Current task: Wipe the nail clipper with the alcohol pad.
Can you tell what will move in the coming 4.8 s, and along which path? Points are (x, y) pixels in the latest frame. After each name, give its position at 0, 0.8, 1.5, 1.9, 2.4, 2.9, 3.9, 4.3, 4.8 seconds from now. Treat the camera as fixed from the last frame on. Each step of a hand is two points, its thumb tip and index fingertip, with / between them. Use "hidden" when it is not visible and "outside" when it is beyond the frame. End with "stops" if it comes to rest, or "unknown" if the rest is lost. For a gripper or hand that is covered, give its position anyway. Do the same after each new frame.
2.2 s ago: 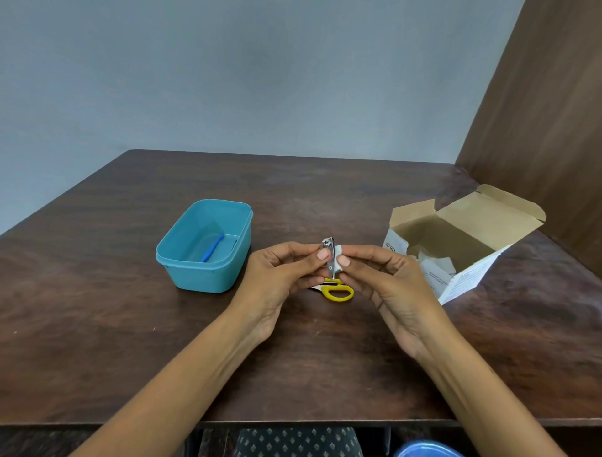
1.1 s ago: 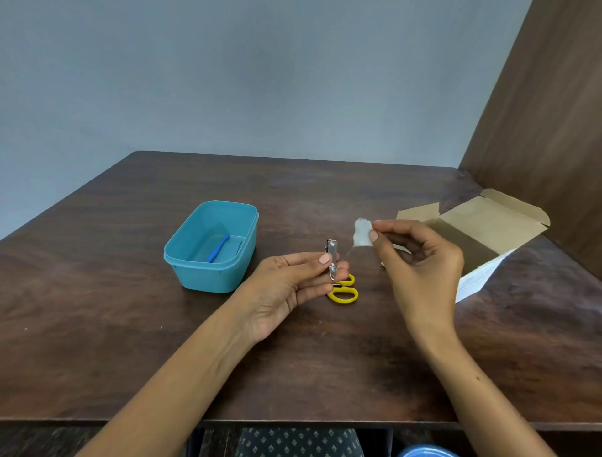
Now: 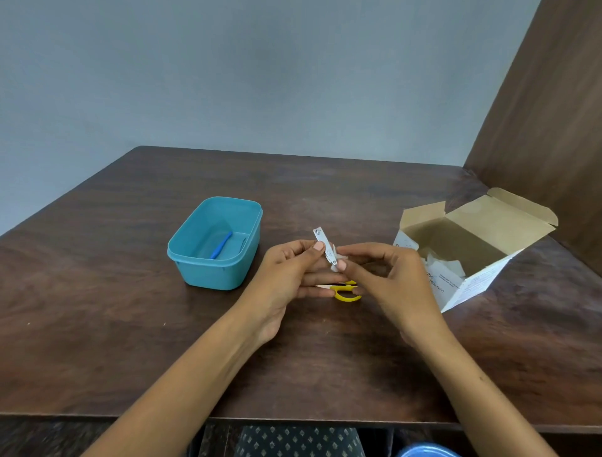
silver nail clipper: (326, 248) (331, 255) (330, 249) (342, 261) (342, 248) (342, 250) (305, 208) (231, 215) (234, 237)
white alcohol pad: (335, 254) (333, 258) (332, 252) (340, 245) (354, 241) (363, 240) (350, 224) (316, 228) (310, 234)
left hand: (325, 242)/(340, 247) (330, 250)/(340, 251) (328, 245)/(338, 245) (340, 258)/(350, 258) (335, 255)/(343, 240) (334, 258)/(337, 244) (295, 219)/(295, 204) (228, 218)/(224, 209) (238, 229)/(236, 227)
right hand: (337, 263)/(335, 251) (344, 257)/(336, 257) (344, 246)/(336, 246) (352, 242)/(347, 243) (358, 237)/(356, 235) (368, 237)/(365, 236) (355, 223)/(350, 220) (322, 223)/(318, 222) (316, 230)/(310, 228)

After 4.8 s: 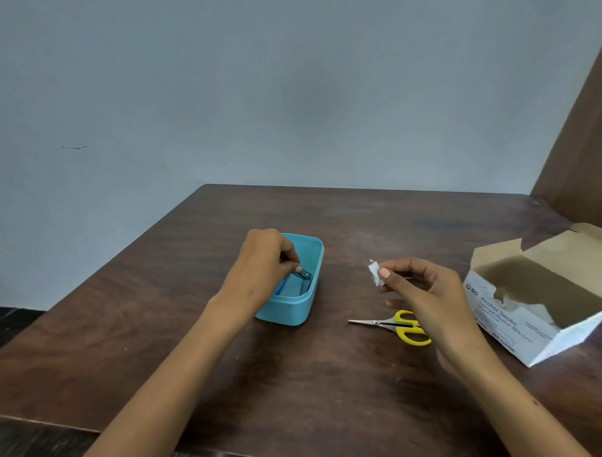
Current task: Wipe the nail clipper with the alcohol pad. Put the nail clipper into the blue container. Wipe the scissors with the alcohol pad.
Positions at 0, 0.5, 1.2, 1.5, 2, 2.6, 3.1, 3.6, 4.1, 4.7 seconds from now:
silver nail clipper: (301, 274) (299, 288) stops
white alcohol pad: (376, 273) (379, 274) (424, 271) (426, 277) (439, 267) (430, 281) (430, 282) (427, 278) (434, 274) (411, 276)
yellow-handled scissors: (394, 325) (394, 325) (394, 325) (398, 326) (413, 300) (421, 312) (399, 320) (394, 301) (407, 290) (396, 281)
left hand: (302, 266)/(300, 264) (309, 267)/(300, 268) (410, 324)/(398, 305) (429, 350)/(418, 314) (428, 292)/(411, 247) (410, 317)/(426, 306) (415, 322)/(416, 317) (405, 288)/(419, 293) (391, 261)/(413, 294) (388, 277)/(385, 285)
right hand: (382, 269)/(376, 268) (385, 270)/(380, 268) (429, 267)/(429, 266) (431, 273)/(432, 277) (449, 264)/(445, 264) (434, 277)/(434, 279) (435, 278)/(436, 279) (431, 279)/(429, 276) (437, 273)/(437, 270) (420, 276)/(417, 274)

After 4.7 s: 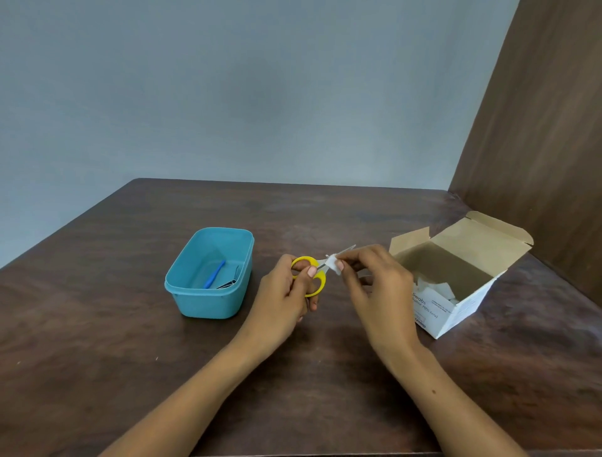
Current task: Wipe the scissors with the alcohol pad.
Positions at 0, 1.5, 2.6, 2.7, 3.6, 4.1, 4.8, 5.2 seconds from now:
white alcohol pad: (334, 264) (337, 264) (353, 258) (359, 255) (347, 256) (365, 242) (333, 268) (335, 266)
left hand: (313, 265)/(311, 274) (325, 273)/(318, 283) (321, 271)/(316, 282) (320, 268)/(318, 279) (330, 289)/(316, 259) (315, 273)/(322, 276) (323, 280)/(328, 277) (324, 282)/(329, 278)
right hand: (341, 263)/(338, 261) (343, 263)/(342, 263) (359, 254)/(355, 257) (366, 249)/(363, 253) (352, 257)/(353, 252) (376, 242)/(374, 243) (339, 265)/(336, 267) (342, 260)/(340, 264)

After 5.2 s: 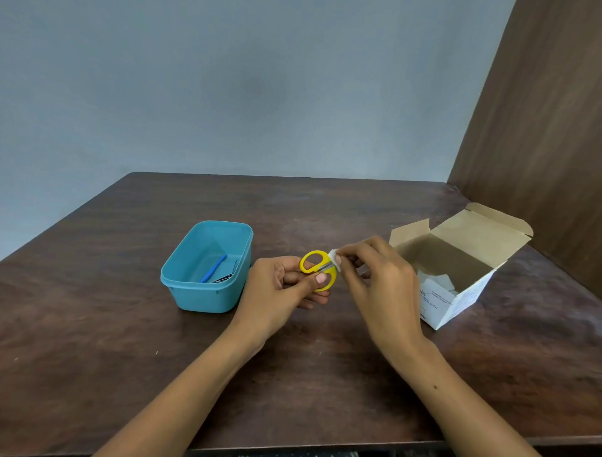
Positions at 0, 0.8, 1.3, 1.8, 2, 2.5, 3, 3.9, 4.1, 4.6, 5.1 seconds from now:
white alcohol pad: (335, 259) (348, 251) (361, 246) (370, 239) (338, 249) (321, 258) (332, 249) (320, 264) (321, 255) (312, 272) (322, 257)
yellow-handled scissors: (329, 264) (329, 261) (332, 263) (326, 264) (326, 263) (318, 259) (321, 266) (321, 272) (321, 272) (319, 281) (327, 283)
left hand: (324, 275)/(329, 271) (323, 272)/(328, 270) (326, 275)/(330, 272) (321, 273)/(324, 273) (319, 271)/(320, 271) (322, 268)/(322, 255) (320, 270)/(322, 264) (324, 279)/(330, 267) (326, 283)/(331, 266) (325, 289)/(332, 269) (327, 292)/(333, 271)
right hand: (342, 253)/(340, 257) (354, 248)/(353, 249) (367, 242)/(367, 244) (381, 238)/(378, 237) (348, 247)/(346, 247) (325, 258)/(324, 258) (340, 247)/(340, 248) (330, 260)/(330, 265) (330, 253)/(331, 257) (325, 266)/(323, 270) (334, 253)/(333, 258)

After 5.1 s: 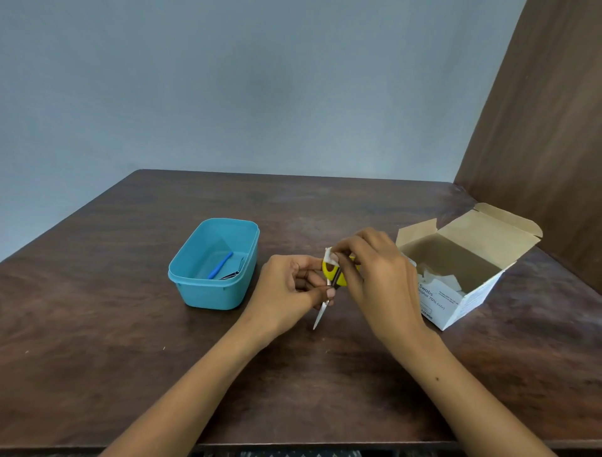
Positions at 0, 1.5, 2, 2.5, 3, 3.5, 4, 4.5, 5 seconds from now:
white alcohol pad: (329, 255) (337, 249) (333, 256) (332, 250) (338, 261) (336, 262) (348, 256) (350, 261) (340, 257)
yellow-handled scissors: (334, 282) (333, 271) (335, 286) (332, 285) (328, 277) (325, 277) (324, 269) (322, 264) (326, 267)
left hand: (334, 291)/(340, 270) (331, 281)/(334, 272) (334, 291)/(342, 288) (328, 285)/(339, 286) (324, 279)/(336, 279) (322, 278)/(333, 278) (317, 275)/(325, 275) (316, 270)/(325, 269) (324, 273)/(333, 271)
right hand: (341, 251)/(340, 256) (342, 252)/(339, 250) (341, 256)/(342, 258) (343, 249)/(342, 254) (347, 256)/(346, 260) (344, 257)/(344, 263) (352, 248)/(349, 249) (353, 256)/(348, 258) (344, 257)/(344, 253)

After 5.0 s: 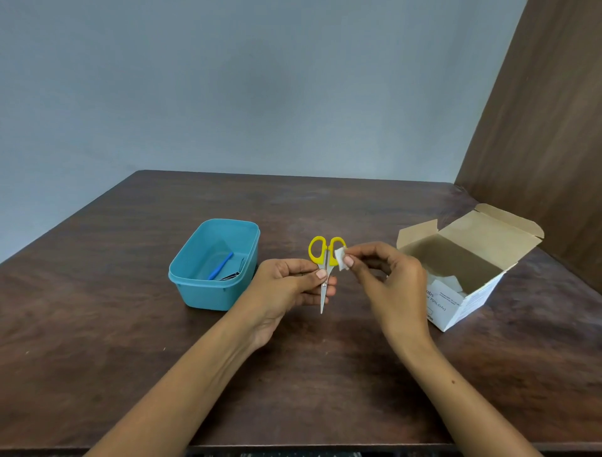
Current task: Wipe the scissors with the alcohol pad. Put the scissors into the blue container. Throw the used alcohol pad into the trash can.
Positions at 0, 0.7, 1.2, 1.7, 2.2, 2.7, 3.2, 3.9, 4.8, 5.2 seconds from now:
white alcohol pad: (340, 258) (327, 267) (332, 259) (302, 254) (301, 259) (310, 259) (346, 267) (344, 270) outside outside
yellow-handled scissors: (326, 268) (326, 265) (292, 237) (224, 239) (234, 264) (226, 268) stops
left hand: (324, 274)/(333, 272) (323, 270)/(334, 269) (289, 243)/(293, 245) (225, 244)/(218, 241) (229, 248)/(225, 253) (299, 240)/(303, 238) (328, 255)/(328, 242) (328, 259)/(331, 244) (358, 273)/(361, 264) (425, 303)/(430, 291)
right hand: (344, 257)/(344, 254) (333, 270)/(331, 266) (334, 255)/(336, 255) (307, 250)/(305, 249) (304, 255)/(303, 254) (314, 256)/(312, 255) (351, 264)/(351, 266) (350, 267)/(349, 268) outside outside

